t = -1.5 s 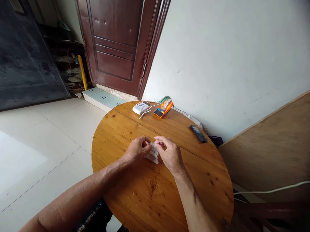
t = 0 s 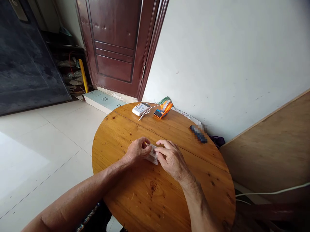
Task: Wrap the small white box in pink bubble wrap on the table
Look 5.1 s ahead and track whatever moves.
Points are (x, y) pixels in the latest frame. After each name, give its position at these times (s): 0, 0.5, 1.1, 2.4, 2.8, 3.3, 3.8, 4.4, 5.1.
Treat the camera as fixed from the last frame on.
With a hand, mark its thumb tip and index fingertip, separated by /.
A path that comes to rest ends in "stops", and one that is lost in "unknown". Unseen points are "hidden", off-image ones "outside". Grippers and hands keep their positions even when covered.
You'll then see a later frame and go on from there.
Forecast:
small white box: (152, 153) (151, 152) (151, 151) (152, 160) (153, 160) (160, 158) stops
pink bubble wrap sheet: (152, 155) (152, 155) (151, 153) (158, 154) (159, 154) (161, 156) (159, 155) (159, 147) (158, 150)
left hand: (149, 148)/(148, 146) (148, 148)/(148, 146) (145, 144)/(147, 143) (152, 150)/(150, 147) (151, 153)/(152, 145) (146, 149)/(149, 144) (146, 144)/(142, 137) (137, 142)/(140, 134) (146, 142)/(148, 140)
right hand: (159, 150)/(153, 152) (159, 149)/(155, 152) (160, 144)/(158, 142) (175, 136)/(175, 138) (179, 137)/(174, 136) (170, 154)/(176, 163) (170, 151)/(174, 146) (176, 142)/(177, 138) (168, 141)/(165, 145)

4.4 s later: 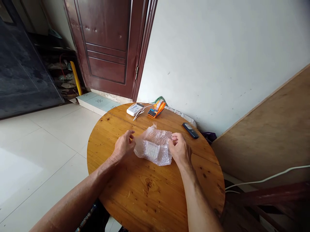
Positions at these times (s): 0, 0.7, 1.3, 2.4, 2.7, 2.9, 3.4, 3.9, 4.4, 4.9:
small white box: (152, 151) (152, 151) (152, 151) (152, 151) (173, 149) (190, 159) (192, 159) (192, 159) (192, 159) (187, 154)
pink bubble wrap sheet: (155, 145) (153, 148) (154, 147) (151, 162) (152, 161) (151, 159) (150, 157) (152, 159) stops
left hand: (133, 141)/(135, 133) (142, 141)/(144, 139) (143, 142)/(143, 133) (153, 171)/(150, 138) (154, 184)/(157, 150) (152, 183)/(157, 154) unknown
right hand: (170, 139)/(171, 135) (163, 139)/(160, 143) (163, 140)/(158, 139) (154, 159)/(152, 151) (174, 153)/(173, 145) (191, 161)/(191, 153) (143, 154)/(140, 146) (161, 152)/(163, 145) (165, 150)/(163, 147) (184, 153)/(188, 143)

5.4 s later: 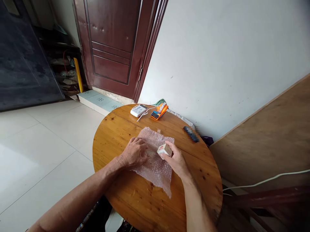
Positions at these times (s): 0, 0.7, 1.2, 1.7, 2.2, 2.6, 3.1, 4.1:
small white box: (164, 151) (151, 152) (151, 153) (153, 153) (154, 154) (154, 154) hidden hidden
pink bubble wrap sheet: (153, 160) (151, 159) (152, 160) (155, 152) (156, 146) (157, 153) (157, 145) (155, 146)
left hand: (145, 157)/(148, 152) (139, 152)/(146, 147) (138, 161)/(146, 154) (146, 156)/(146, 159) (147, 148)/(147, 148) (146, 150)/(148, 149) (148, 150)/(147, 150) (141, 148)/(141, 149)
right hand: (161, 152)/(163, 140) (151, 159)/(152, 142) (152, 158)/(151, 146) (159, 151)/(155, 142) (158, 151)/(160, 153) (159, 150)/(161, 152) (153, 156)/(150, 155) (146, 156)/(147, 154)

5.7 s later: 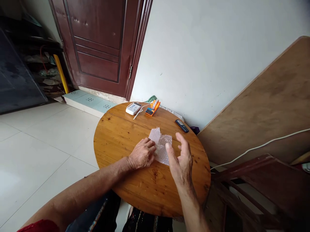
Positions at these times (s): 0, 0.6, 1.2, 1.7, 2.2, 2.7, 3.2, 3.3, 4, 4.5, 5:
pink bubble wrap sheet: (160, 146) (161, 142) (161, 145) (156, 139) (157, 140) (157, 139) (157, 142) (156, 142) (156, 141) (155, 152) (153, 155)
left hand: (153, 153)/(154, 153) (152, 154)/(156, 153) (152, 156)/(157, 155) (153, 156)/(157, 155) (153, 147)/(152, 147) (154, 152)/(155, 148) (152, 153)/(160, 143) (153, 154)/(161, 145) (153, 153)/(159, 150) (155, 154)/(154, 139) (147, 156)/(157, 146)
right hand: (167, 143)/(172, 133) (158, 153)/(156, 151) (163, 149)/(167, 142) (158, 144)/(160, 137) (156, 153)/(153, 139) (159, 157)/(157, 140) (162, 145)/(158, 139) (161, 145)/(156, 139) (156, 135)/(156, 134) (159, 152)/(155, 152) (158, 157)/(154, 151)

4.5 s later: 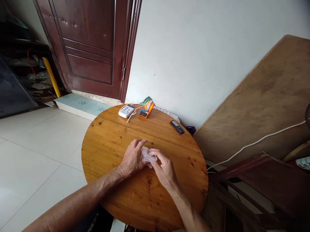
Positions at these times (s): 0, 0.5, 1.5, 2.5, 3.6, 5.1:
pink bubble wrap sheet: (148, 157) (147, 160) (145, 154) stops
left hand: (148, 159)/(147, 143) (140, 162)/(150, 150) (147, 155)/(143, 140) (145, 149)/(141, 138) (142, 146)/(141, 138) (142, 146)/(142, 139)
right hand: (152, 157)/(148, 157) (152, 162)/(147, 156) (146, 138)/(145, 142) (146, 141)/(142, 145) (146, 148)/(141, 147) (146, 144)/(145, 144)

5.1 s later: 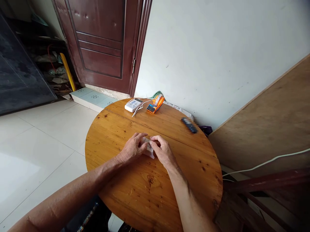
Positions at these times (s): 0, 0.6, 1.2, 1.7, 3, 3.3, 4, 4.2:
right hand: (150, 141)/(150, 141) (153, 145)/(147, 145) (155, 143)/(150, 147) (159, 139)/(157, 136) (153, 142)/(147, 137) (155, 142)/(147, 134) (150, 141)/(149, 133) (153, 137)/(152, 131)

